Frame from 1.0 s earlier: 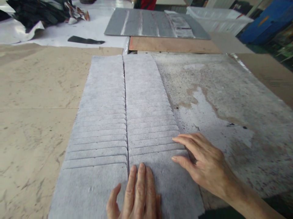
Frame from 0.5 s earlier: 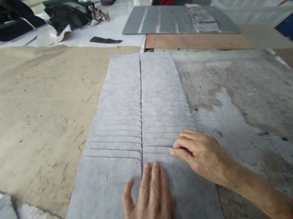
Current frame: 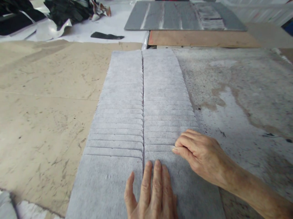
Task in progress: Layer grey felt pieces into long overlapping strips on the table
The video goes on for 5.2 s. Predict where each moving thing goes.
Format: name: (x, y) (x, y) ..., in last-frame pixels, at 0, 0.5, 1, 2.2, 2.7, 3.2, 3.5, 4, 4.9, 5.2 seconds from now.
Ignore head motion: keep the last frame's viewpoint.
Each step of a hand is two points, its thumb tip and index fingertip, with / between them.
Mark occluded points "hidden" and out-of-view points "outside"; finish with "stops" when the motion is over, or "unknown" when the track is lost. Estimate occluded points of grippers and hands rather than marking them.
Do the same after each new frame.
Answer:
small stack of grey felt pieces: (5, 207) (5, 207) (5, 207) (5, 207) (5, 207) (5, 207) outside outside outside outside
left hand: (168, 186)/(167, 168) (173, 188)/(167, 167) (169, 190)/(167, 169) (165, 195)/(165, 175) outside outside unknown
right hand: (175, 145)/(182, 154) (182, 152)/(181, 145) (189, 181)/(184, 161) (205, 186)/(188, 167) unknown

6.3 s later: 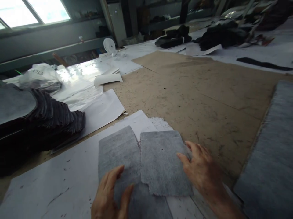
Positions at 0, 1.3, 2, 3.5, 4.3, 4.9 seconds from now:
small stack of grey felt pieces: (164, 162) (175, 187) (174, 202) (174, 200) stops
left hand: (128, 182)/(123, 167) (154, 157)/(147, 153) (153, 173)/(153, 162) (147, 170)/(143, 177) (147, 168)/(147, 158) (148, 168)/(143, 175)
right hand: (181, 150)/(184, 143) (189, 154)/(189, 151) (188, 176)/(188, 166) (195, 178)/(202, 185) (195, 172)/(190, 161) (195, 176)/(197, 172)

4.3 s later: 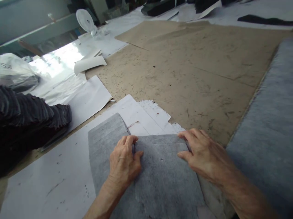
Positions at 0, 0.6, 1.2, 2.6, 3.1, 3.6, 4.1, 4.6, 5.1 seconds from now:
small stack of grey felt pieces: (165, 175) (164, 175) (164, 175) (163, 176) (180, 199) outside outside (130, 212) (131, 212)
left hand: (137, 151)/(137, 142) (137, 151)/(133, 158) (136, 150)/(132, 158) (137, 152)/(136, 151) (137, 189)/(130, 196) outside (102, 188)/(101, 203) (104, 190)/(104, 199) (103, 189)/(102, 202)
right hand: (184, 148)/(179, 139) (183, 152)/(186, 148) (185, 149)/(189, 158) (187, 153)/(183, 145) unknown

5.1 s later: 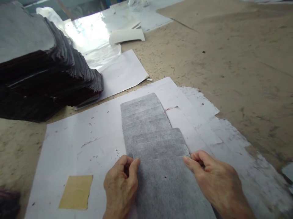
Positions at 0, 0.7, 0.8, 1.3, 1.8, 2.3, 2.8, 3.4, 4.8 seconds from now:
small stack of grey felt pieces: (168, 187) (168, 186) (168, 185) (167, 183) stops
left hand: (137, 159)/(134, 170) (135, 159)/(128, 156) (135, 158)/(130, 148) (134, 156)/(137, 141) (136, 156)/(133, 154) (138, 167)/(132, 176) (138, 163)/(130, 178) (138, 164)/(131, 177) (137, 159)/(131, 169)
right hand: (187, 156)/(193, 168) (189, 155)/(188, 147) (188, 154)/(180, 139) (186, 152)/(174, 135) (186, 153)/(181, 141) (185, 154)/(192, 158) (185, 150)/(192, 160) (183, 152)/(193, 161) (189, 151)/(195, 163)

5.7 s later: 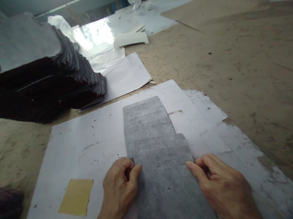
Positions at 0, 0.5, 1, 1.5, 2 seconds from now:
left hand: (137, 165)/(132, 177) (137, 163)/(127, 157) (138, 164)/(129, 157) (130, 162)/(123, 157) (140, 187)/(140, 171)
right hand: (193, 160)/(199, 173) (191, 158)/(178, 130) (190, 159)/(193, 157) (185, 163)/(196, 170) (183, 164)/(197, 170)

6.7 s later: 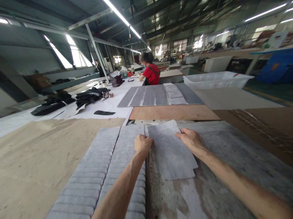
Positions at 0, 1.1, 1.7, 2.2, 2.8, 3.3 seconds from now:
small stack of grey felt pieces: (171, 150) (162, 143) stops
right hand: (175, 132)/(179, 137) (168, 130)/(172, 131) stops

